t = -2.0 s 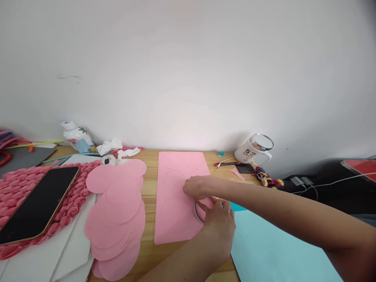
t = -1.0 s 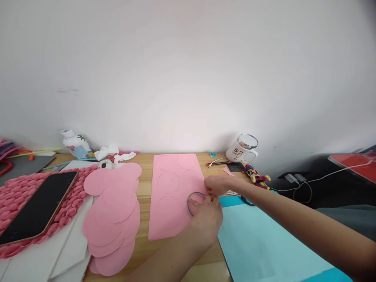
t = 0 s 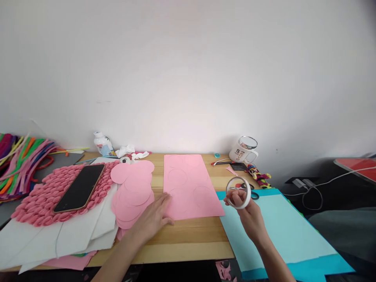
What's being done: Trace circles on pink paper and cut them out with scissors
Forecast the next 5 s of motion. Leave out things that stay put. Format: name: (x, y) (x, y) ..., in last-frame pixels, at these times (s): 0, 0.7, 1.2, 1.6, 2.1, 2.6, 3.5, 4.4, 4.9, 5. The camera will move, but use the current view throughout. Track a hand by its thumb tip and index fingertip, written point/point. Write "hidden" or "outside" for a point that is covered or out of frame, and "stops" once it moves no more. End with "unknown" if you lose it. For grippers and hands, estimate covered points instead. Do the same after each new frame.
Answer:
thin white tape ring: (238, 193) (218, 202) (209, 210) (214, 213) (215, 212) (214, 201) (215, 202) (216, 200) (211, 193) (209, 194)
pink paper sheet with many traced circles: (189, 185) (189, 185) (189, 185) (189, 185) (189, 185) (189, 185) (189, 185) (188, 184) (121, 175) (104, 178)
left hand: (172, 220)/(174, 197) (167, 194)/(163, 187) (155, 187)/(153, 183) (154, 183)/(152, 178) (155, 181)/(152, 177) (157, 181)/(154, 176) (160, 177)/(155, 174) (176, 179)/(172, 171) (101, 185)/(95, 178) (85, 193)/(73, 185)
right hand: (233, 194)/(230, 198) (229, 202)/(227, 208) (220, 208)/(218, 211) (212, 230)/(206, 232) (211, 225)/(205, 228) (210, 207)/(205, 208) (214, 212)/(205, 208) (211, 207)/(207, 207) (209, 201)/(205, 200) (210, 203)/(204, 201)

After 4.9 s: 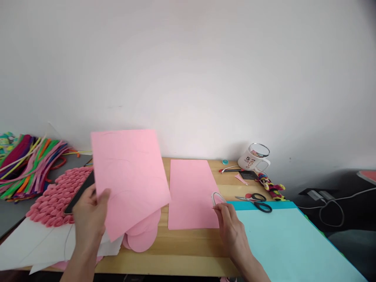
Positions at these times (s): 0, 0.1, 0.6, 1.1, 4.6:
thin white tape ring: (220, 203) (218, 204) (221, 211) (261, 225) (187, 175)
pink paper sheet with many traced circles: (129, 179) (113, 181) (97, 194) (94, 197) (94, 197)
plain pink paper sheet: (193, 193) (193, 193) (193, 193) (195, 194) (193, 213)
left hand: (110, 188)/(105, 181) (96, 196)/(85, 187) (78, 199)/(62, 190) (205, 221)/(205, 205) (169, 211)/(172, 202)
right hand: (219, 211)/(214, 210) (219, 213)/(213, 210) (221, 221)/(212, 218) (252, 236)/(247, 227) (189, 182)/(184, 184)

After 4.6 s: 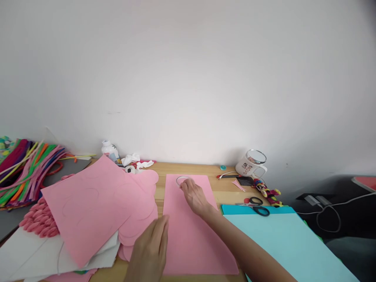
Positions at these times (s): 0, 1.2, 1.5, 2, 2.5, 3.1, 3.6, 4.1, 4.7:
thin white tape ring: (184, 183) (183, 187) (176, 182) stops
left hand: (166, 222)/(169, 212) (178, 196)/(181, 189) (171, 191)/(174, 190) (173, 193)/(174, 195) (173, 193)/(175, 189) (178, 190)/(182, 182) (176, 194)/(182, 182) stops
right hand: (187, 189)/(182, 192) (194, 182)/(191, 182) (190, 184)/(187, 183) (189, 183)/(185, 184) (192, 182)/(190, 183) (189, 177)/(188, 180) (176, 167)/(177, 172) (171, 173)/(168, 172) (169, 178)/(165, 178)

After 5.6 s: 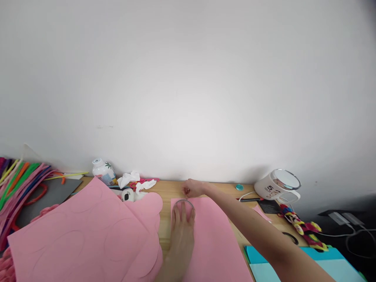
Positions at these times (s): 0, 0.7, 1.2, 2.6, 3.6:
left hand: (188, 226)/(192, 209) (180, 221)/(189, 216) (179, 219)/(193, 213) (183, 219)/(193, 210) (183, 221)/(196, 211)
right hand: (189, 197)/(186, 197) (200, 205)/(200, 206) (198, 209)/(199, 207) (202, 227)/(199, 234) (175, 229)/(167, 225)

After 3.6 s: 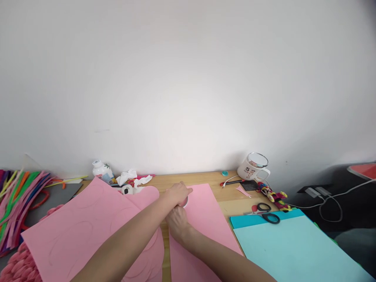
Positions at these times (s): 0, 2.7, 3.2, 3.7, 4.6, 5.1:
thin white tape ring: (181, 199) hidden hidden (179, 200) (179, 198) (170, 184)
left hand: (177, 204)/(188, 196) (192, 208)/(189, 199) unknown
right hand: (172, 214)/(165, 212) (173, 205)/(171, 209) unknown

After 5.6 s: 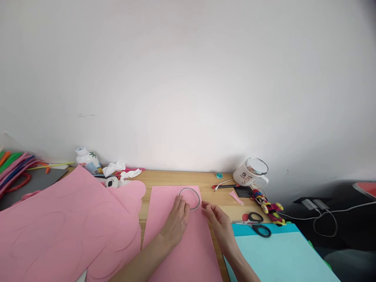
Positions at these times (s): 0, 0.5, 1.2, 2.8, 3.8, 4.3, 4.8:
left hand: (186, 219)/(192, 213) (181, 215)/(190, 208) (183, 211)/(191, 202) (190, 206)/(196, 197) (190, 204)/(194, 201) (189, 205)/(195, 201) (188, 205)/(195, 198)

